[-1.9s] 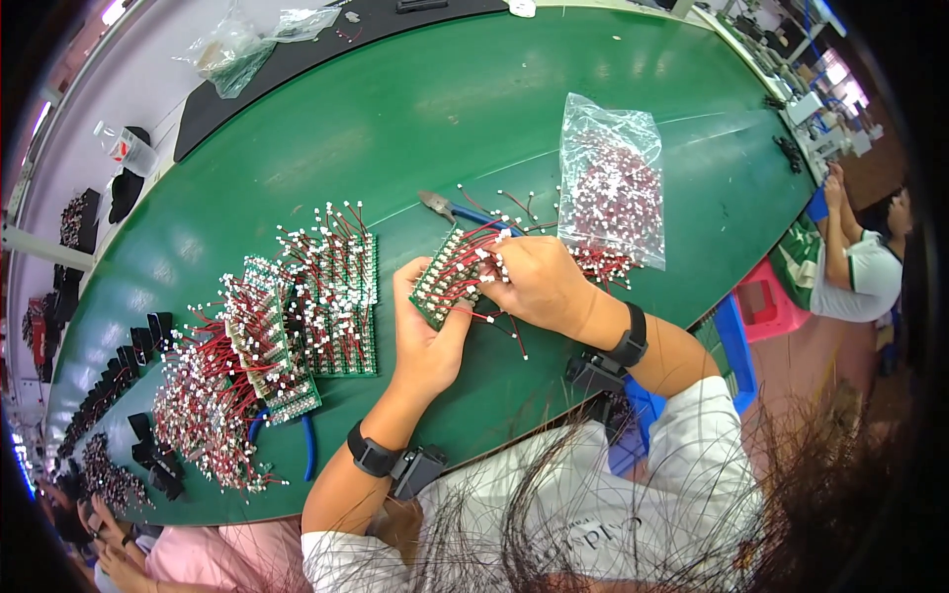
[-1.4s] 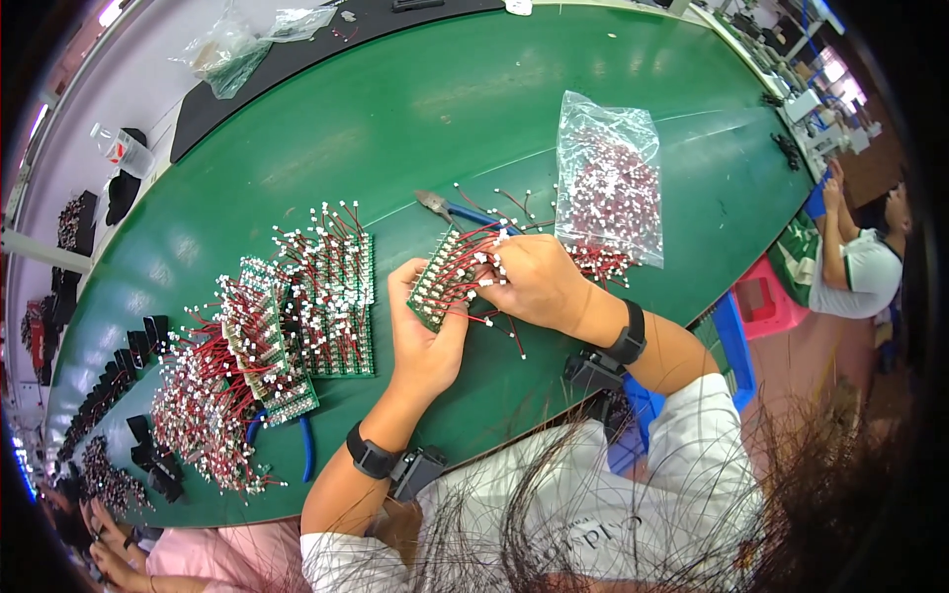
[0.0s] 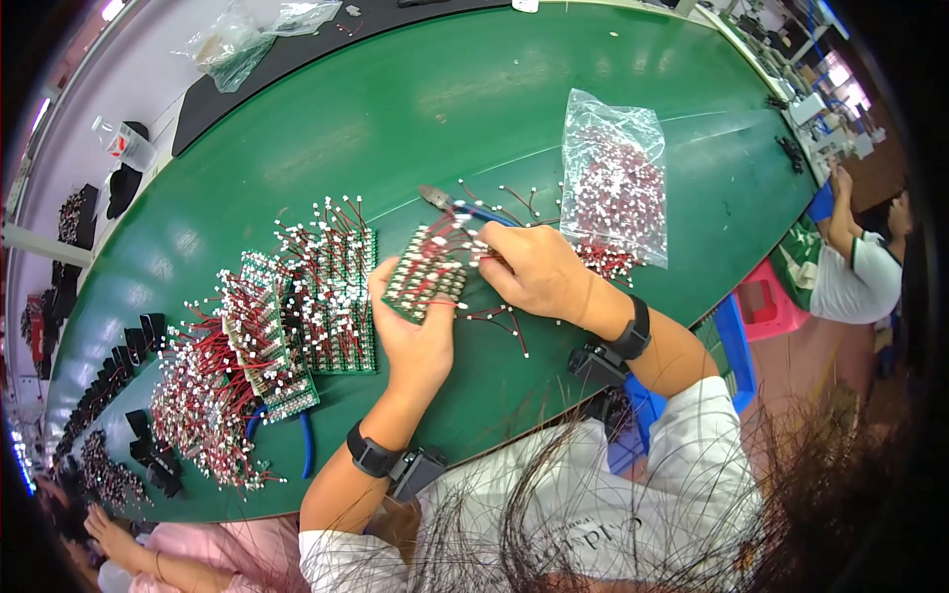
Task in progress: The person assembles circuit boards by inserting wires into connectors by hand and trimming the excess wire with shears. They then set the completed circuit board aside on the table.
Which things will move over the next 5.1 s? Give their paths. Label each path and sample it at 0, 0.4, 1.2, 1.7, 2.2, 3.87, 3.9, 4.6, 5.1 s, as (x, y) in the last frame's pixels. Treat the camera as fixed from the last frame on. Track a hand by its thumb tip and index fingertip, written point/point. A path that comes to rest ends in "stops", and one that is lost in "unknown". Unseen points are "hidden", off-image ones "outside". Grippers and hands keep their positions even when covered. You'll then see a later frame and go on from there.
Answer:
green circuit board with red wires: (426, 274) (399, 274) (407, 270) (417, 272) hidden (423, 273) (423, 273) (445, 274) (450, 277)
red wires with white plugs: (479, 255) (482, 253) (476, 269) (473, 267) (471, 268) (469, 271) (469, 271) (480, 263) (483, 261)
left hand: (443, 288)/(402, 257) (419, 287)/(375, 256) (427, 287)/(382, 252) (439, 289)/(389, 251) unknown
right hand: (483, 262)/(487, 245) (487, 265)/(487, 247) (481, 274)/(478, 264) (479, 283)/(481, 271) (478, 284)/(477, 275) (473, 281)/(474, 266) (473, 281)/(474, 266) (473, 262)/(483, 252) (477, 257)/(489, 248)

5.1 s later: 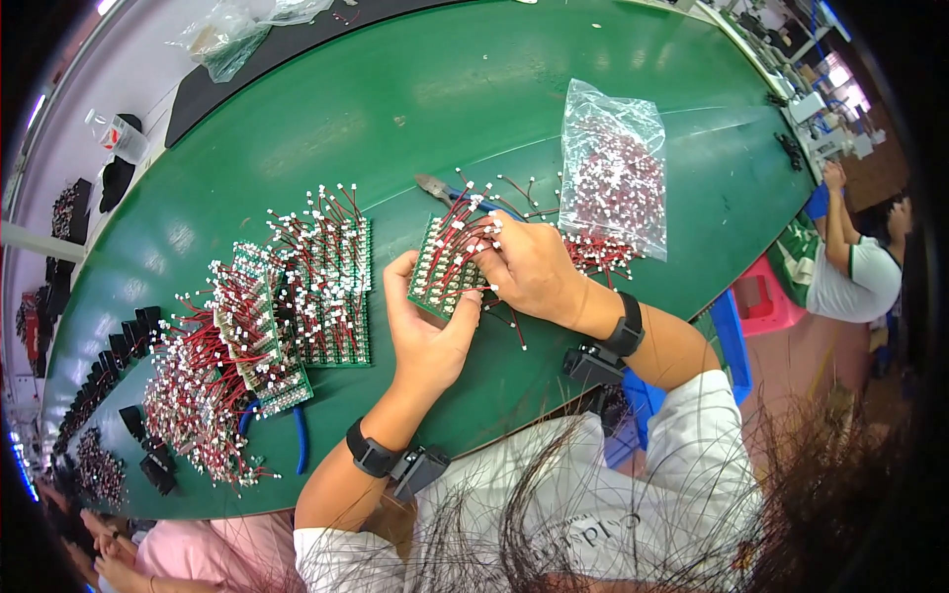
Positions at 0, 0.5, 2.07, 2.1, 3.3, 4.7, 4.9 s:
right hand: (474, 247)/(487, 238) (473, 248)/(486, 241) (476, 259)/(481, 239) (476, 261)/(480, 240) (472, 274)/(470, 248) stops

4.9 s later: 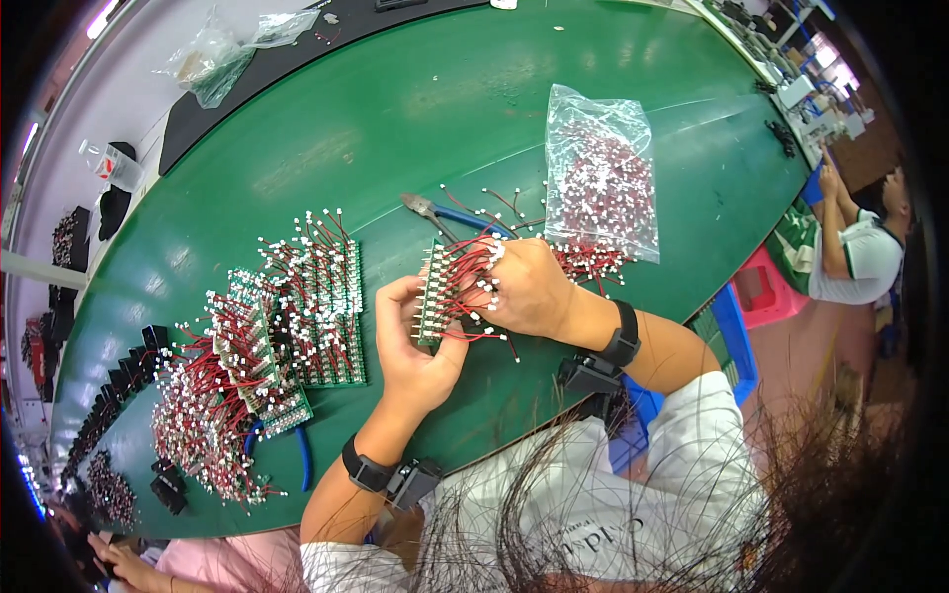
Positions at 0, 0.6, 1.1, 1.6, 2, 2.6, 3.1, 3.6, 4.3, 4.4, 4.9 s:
green circuit board with red wires: (439, 294) (427, 286) (431, 285) (434, 287) (434, 289) (430, 296) (429, 295) (432, 295) (427, 284) (401, 292) (405, 284)
left hand: (463, 322)/(424, 279) (447, 301)/(436, 275) (450, 301)/(440, 276) (452, 304)/(430, 262) (453, 308)/(426, 262) (450, 311)/(423, 265) (451, 309)/(423, 265) (453, 312)/(424, 268) (444, 309)/(410, 266) (426, 312)/(392, 274) (422, 307)/(400, 270)
right hand: (467, 290)/(462, 265) (467, 272)/(484, 260) (471, 273)/(474, 258) (470, 279)/(468, 262) (469, 283)/(462, 264) (461, 290)/(461, 276) (463, 289)/(459, 265) (464, 290)/(460, 270) (450, 295)/(456, 270) (438, 295)/(443, 271) (441, 288)/(445, 266)

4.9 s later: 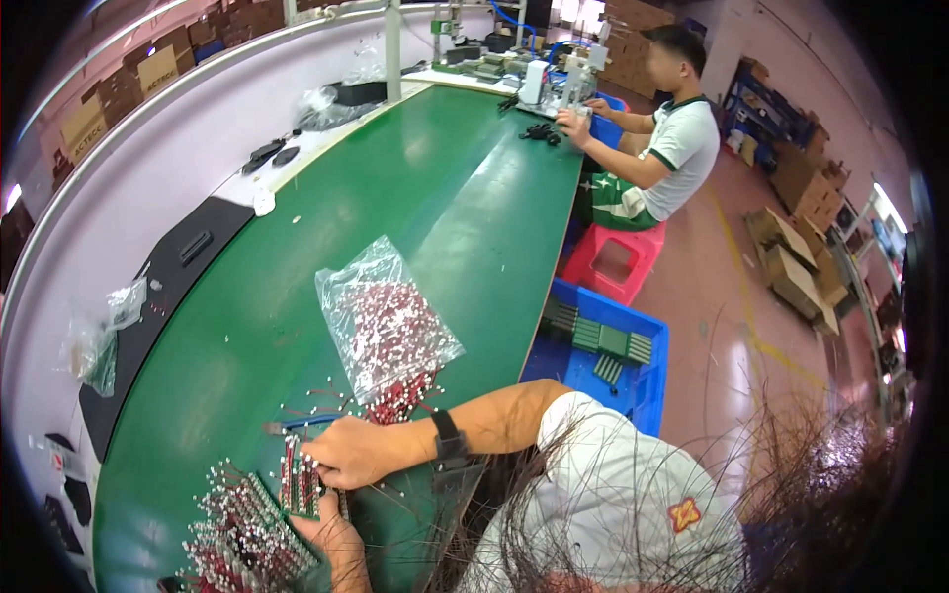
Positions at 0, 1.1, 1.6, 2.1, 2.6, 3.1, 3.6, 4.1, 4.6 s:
red wires with white plugs: hidden hidden hidden hidden hidden hidden (328, 453) (325, 463) (326, 476)
left hand: (328, 490)/(299, 471) (334, 485)/(300, 466) (338, 488)/(303, 466) (339, 488)/(303, 466) (337, 486)/(303, 466) (333, 486)/(296, 469) (313, 489)/(290, 479) (308, 488)/(284, 481) (312, 487)/(280, 475)

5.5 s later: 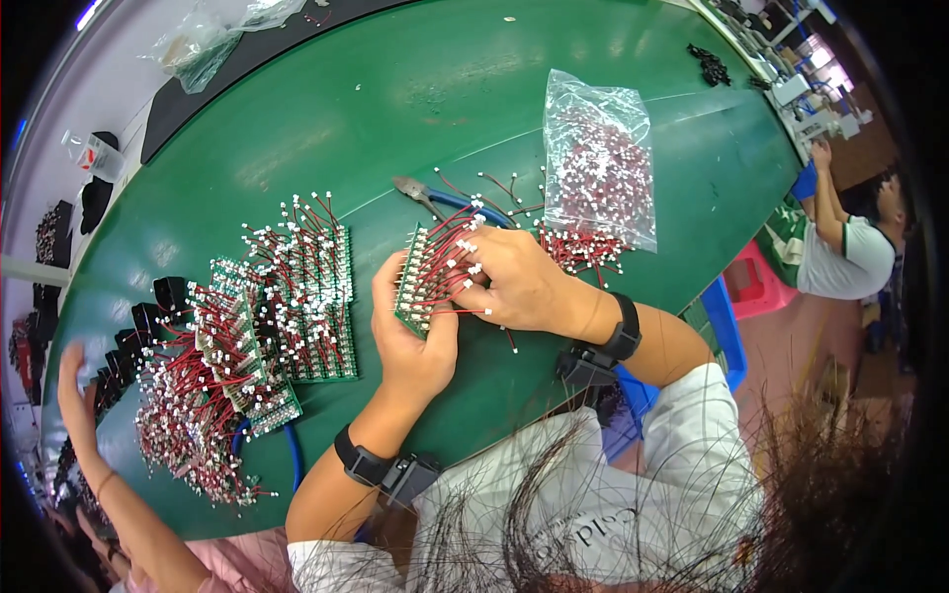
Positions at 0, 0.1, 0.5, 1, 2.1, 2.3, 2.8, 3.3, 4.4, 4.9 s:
green circuit board with red wires: (423, 279) (423, 279) (432, 283) (424, 281) (383, 279) (386, 279) (392, 276) (392, 275) (385, 282) (392, 274)
left hand: (443, 297)/(410, 250) (444, 299)/(411, 251) (450, 307)/(421, 257) (441, 305)/(411, 254) (404, 285)/(381, 257) (405, 285)/(375, 252) (411, 288)/(375, 249) (413, 290)/(374, 250) (405, 285)/(380, 258) (413, 286)/(383, 248)
right hand: (455, 283)/(452, 263) (454, 287)/(452, 266) (456, 297)/(458, 277) (456, 289)/(463, 272) (476, 251)/(450, 238) (479, 254)/(446, 246) (473, 250)/(440, 250) (469, 279)/(455, 247) (476, 274)/(475, 269) (462, 286)/(453, 281)

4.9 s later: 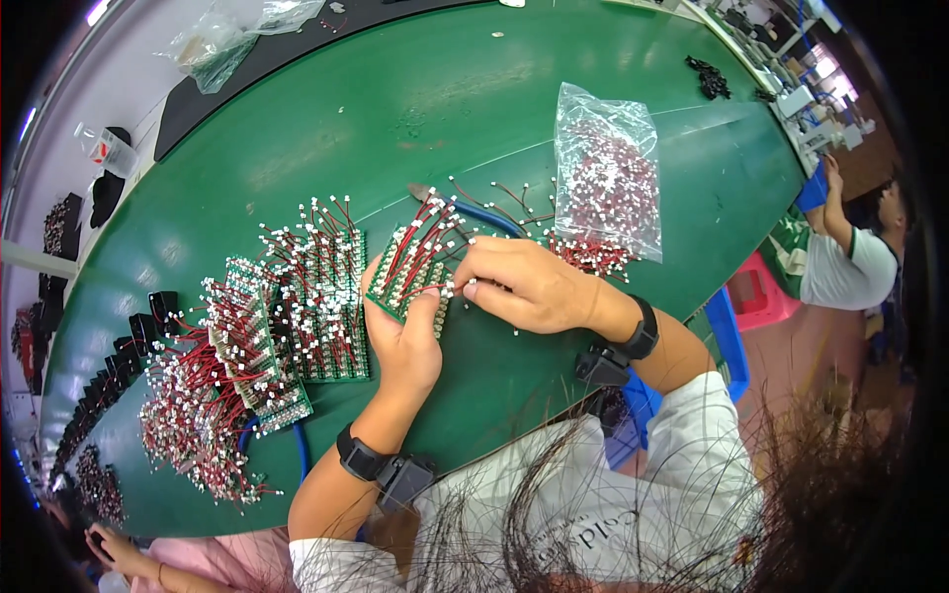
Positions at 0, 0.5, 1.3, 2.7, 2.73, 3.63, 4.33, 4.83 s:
green circuit board with red wires: (406, 279) (413, 277) (430, 280) (436, 283) (437, 283) (433, 279) (400, 268) (408, 267)
red wires with white plugs: (457, 288) (446, 295) (464, 277) hidden hidden hidden (478, 273) (474, 282)
left hand: (427, 291)/(398, 253) (430, 292)/(400, 253) (451, 297)/(417, 254) (455, 311)/(428, 256) (455, 311)/(428, 256) (450, 303)/(443, 268) (417, 291)/(403, 263) (423, 284)/(412, 265)
right hand: (476, 292)/(467, 286) (465, 319)/(453, 301) (467, 291)/(463, 276) (466, 298)/(464, 280) (466, 297)/(465, 279) (471, 286)/(475, 272) (468, 288)/(476, 276) (473, 295)/(474, 289)

